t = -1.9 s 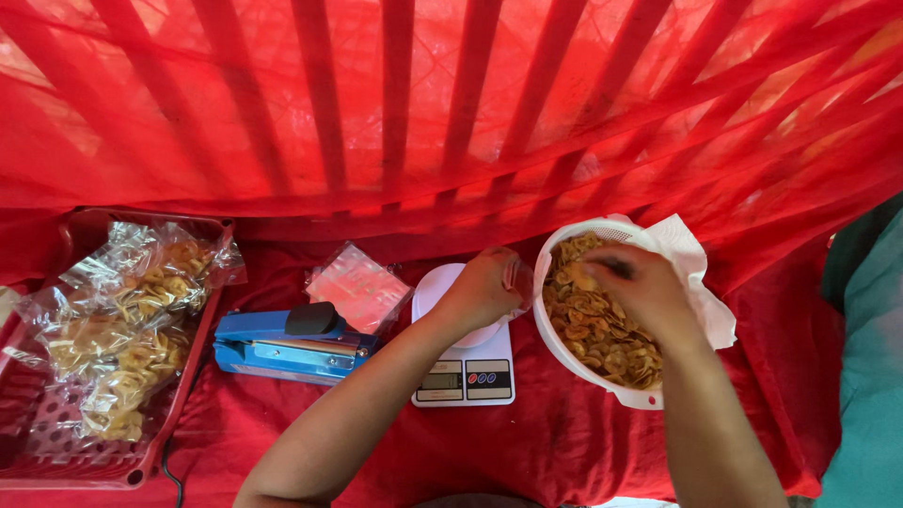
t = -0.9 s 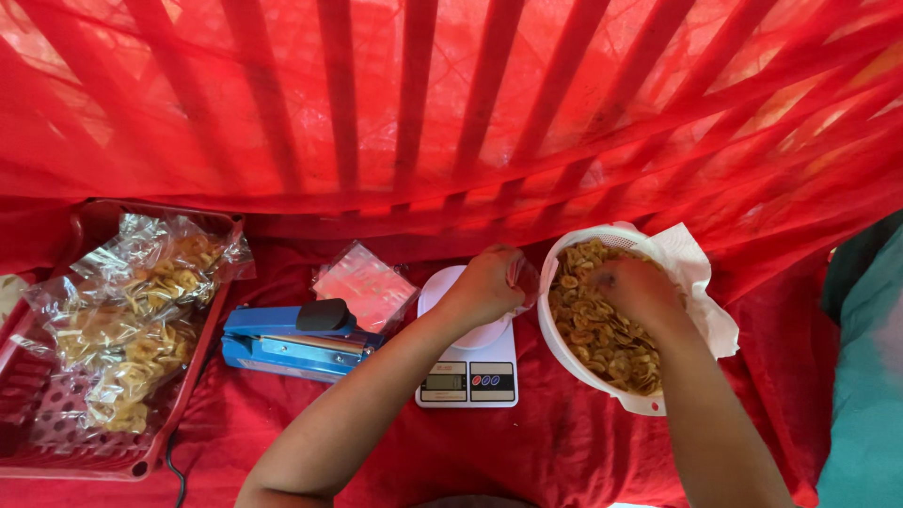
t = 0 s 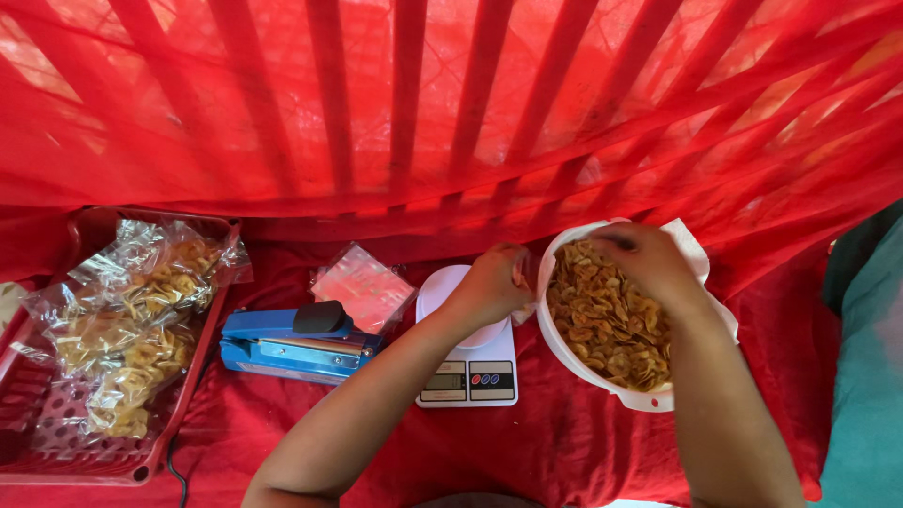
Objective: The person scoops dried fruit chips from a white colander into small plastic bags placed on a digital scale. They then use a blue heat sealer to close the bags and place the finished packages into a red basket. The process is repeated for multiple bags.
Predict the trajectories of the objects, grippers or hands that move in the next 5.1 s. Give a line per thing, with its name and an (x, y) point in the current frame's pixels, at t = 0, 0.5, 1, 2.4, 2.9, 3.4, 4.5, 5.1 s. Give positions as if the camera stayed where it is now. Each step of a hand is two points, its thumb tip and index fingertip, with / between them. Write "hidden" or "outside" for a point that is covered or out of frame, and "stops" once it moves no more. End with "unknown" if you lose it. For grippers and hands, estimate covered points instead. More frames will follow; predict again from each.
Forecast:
left hand: (530, 298)/(526, 272) (522, 288)/(522, 253) (538, 303)/(535, 270) (518, 297)/(514, 254) (534, 303)/(533, 261) (544, 299)/(544, 273) (521, 292)/(511, 276) (524, 296)/(516, 249)
right hand: (603, 250)/(601, 243) (652, 291)/(657, 281) (561, 266)/(565, 253) (645, 289)/(644, 283) (571, 260)/(561, 252) (560, 270)/(559, 255) (643, 296)/(640, 276) (650, 297)/(648, 292)

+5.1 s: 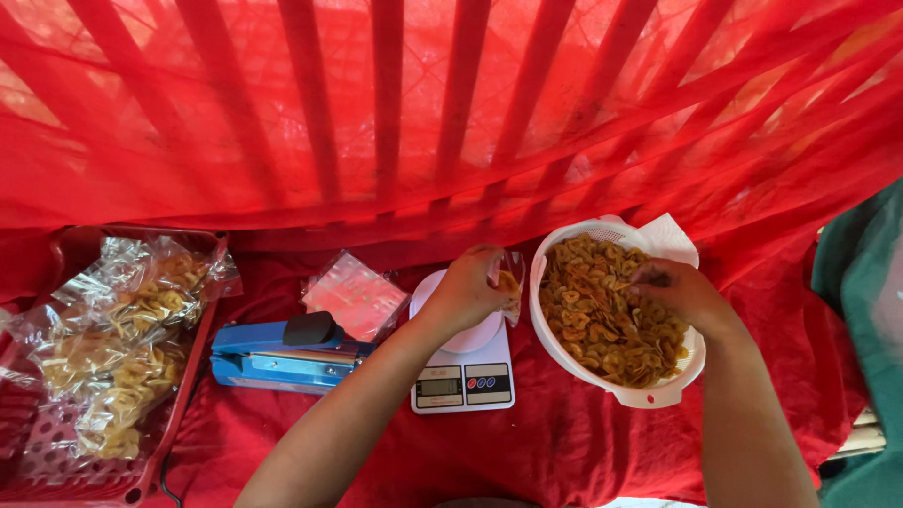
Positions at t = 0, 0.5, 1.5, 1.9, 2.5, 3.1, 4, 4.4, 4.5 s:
small clear plastic bag: (508, 285) (523, 286) (508, 280) (532, 291) (512, 281) (511, 275) (498, 263) (516, 278) (535, 283)
left hand: (511, 297)/(501, 251) (523, 297)/(518, 257) (510, 290)/(508, 270) (534, 305)/(537, 277) (520, 292)/(516, 255) (515, 286)/(513, 257) (492, 265)/(492, 247) (527, 288)/(529, 271) (536, 291)/(541, 265)
right hand: (636, 291)/(635, 286) (533, 271)/(535, 259) (629, 288)/(622, 286) (551, 269)/(549, 253) (618, 303)/(619, 298) (579, 281)/(585, 268) (622, 299)/(618, 294) (589, 273)/(588, 268) (562, 270)/(560, 262)

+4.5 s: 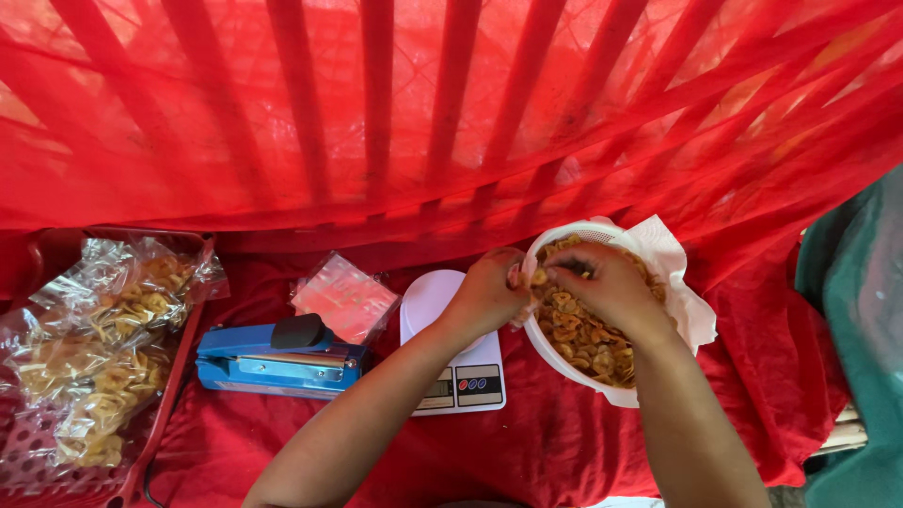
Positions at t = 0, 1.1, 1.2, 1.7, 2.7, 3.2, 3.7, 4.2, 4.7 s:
small clear plastic bag: (529, 285) (484, 268) (483, 273) (457, 290) (443, 309) (444, 311) (446, 313) (442, 309) (441, 306)
left hand: (531, 293)/(535, 266) (493, 273)/(482, 271) (475, 266)/(470, 255) (439, 336)/(440, 284) (427, 388)/(450, 351) (428, 388)/(441, 334) (432, 378)/(439, 331) (427, 384)/(448, 338) (425, 382)/(442, 335)
right hand: (556, 272)/(554, 263) (500, 266)/(506, 270) (497, 257)/(506, 274) (475, 280)/(466, 268) (499, 365)/(478, 345) (469, 353)/(457, 333) (467, 355)/(465, 342) (511, 340)/(511, 327) (458, 354)/(454, 333)

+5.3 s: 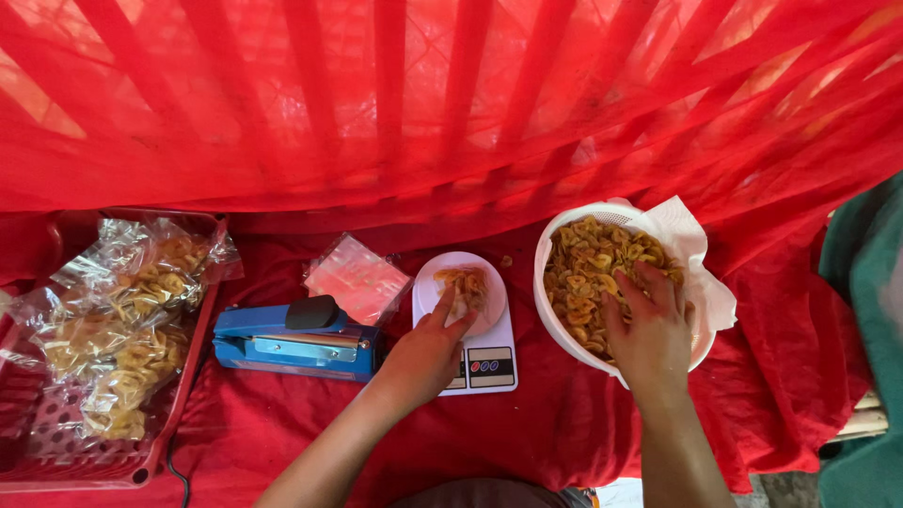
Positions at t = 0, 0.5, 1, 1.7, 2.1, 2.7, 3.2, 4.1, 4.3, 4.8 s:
small clear plastic bag: (464, 292) (466, 295) (473, 300) (491, 334) (497, 378) (496, 323) (499, 259) (486, 249) (483, 259) (478, 261)
left hand: (456, 351)/(474, 316) (450, 360)/(472, 326) (433, 338)/(444, 306) (474, 337)/(472, 333) (465, 355)/(464, 350) (485, 311)/(486, 296) (477, 234)/(471, 214) (452, 246)/(464, 241) (452, 247)/(463, 243) (444, 244)/(457, 242)
right hand: (606, 296)/(616, 275) (512, 360)/(511, 340) (497, 336)/(500, 318) (531, 338)/(538, 330) (529, 403)/(552, 379) (531, 319)/(544, 306) (529, 233)/(519, 224) (523, 246)/(514, 234) (518, 250)/(511, 242) (517, 258)/(510, 259)

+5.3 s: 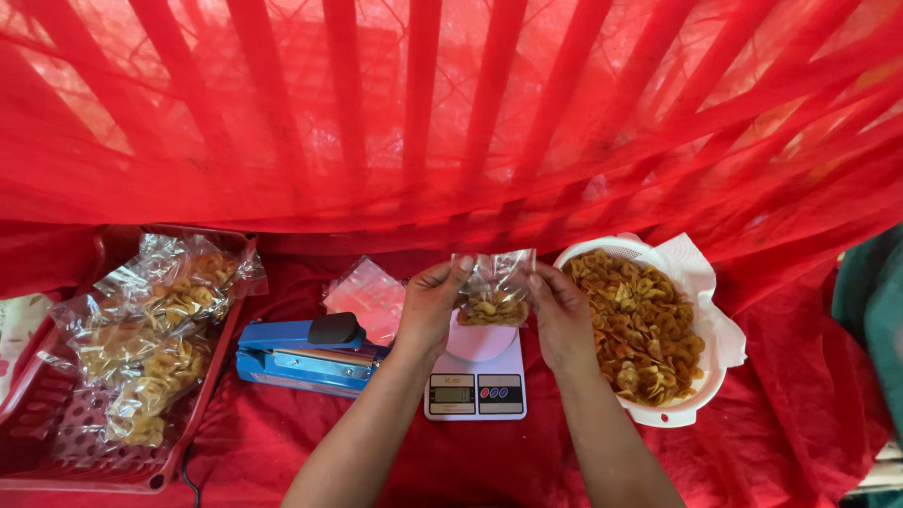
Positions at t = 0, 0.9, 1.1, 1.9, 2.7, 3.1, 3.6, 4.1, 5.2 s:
small clear plastic bag: (492, 289) (486, 303) (468, 304) (306, 369) (304, 365) (299, 369) (303, 370) stops
left hand: (468, 262)/(482, 265) (465, 276)/(471, 277) (443, 278)/(452, 278) (298, 376)/(296, 352) (316, 369)/(283, 350) (316, 371)/(287, 353) (322, 371)/(281, 351) (324, 373)/(276, 352) (325, 376)/(282, 357)
right hand: (534, 277)/(525, 263) (525, 284)/(507, 277) (491, 281)/(475, 273) (342, 368)/(314, 368) (339, 355)/(305, 335) (327, 361)/(296, 339) (341, 381)/(306, 349) (338, 368)/(305, 344) (329, 349)/(307, 304)

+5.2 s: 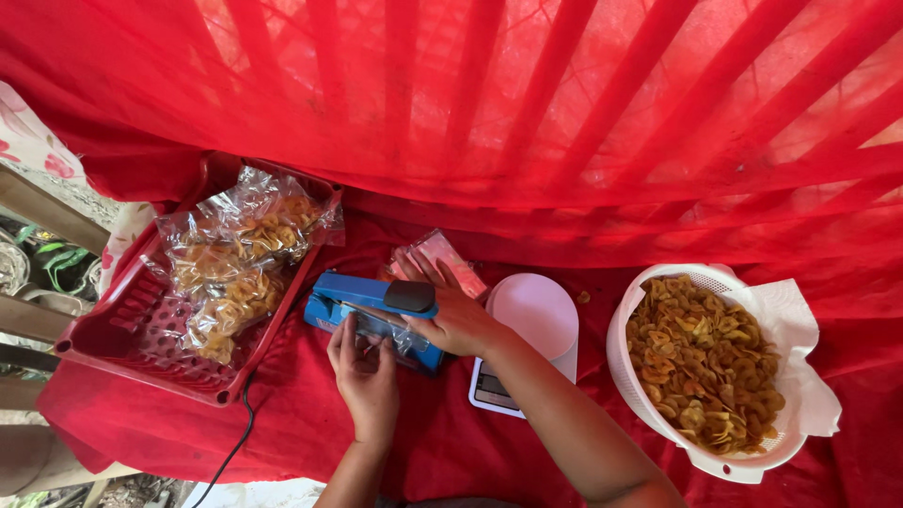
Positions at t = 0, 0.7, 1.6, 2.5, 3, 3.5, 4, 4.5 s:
right hand: (403, 316)/(390, 269) (404, 341)/(378, 312) (399, 347)/(376, 316) (405, 339)/(381, 317) (405, 345)/(378, 316) (397, 341)/(375, 309) (411, 351)/(388, 319) (392, 339)/(369, 310)

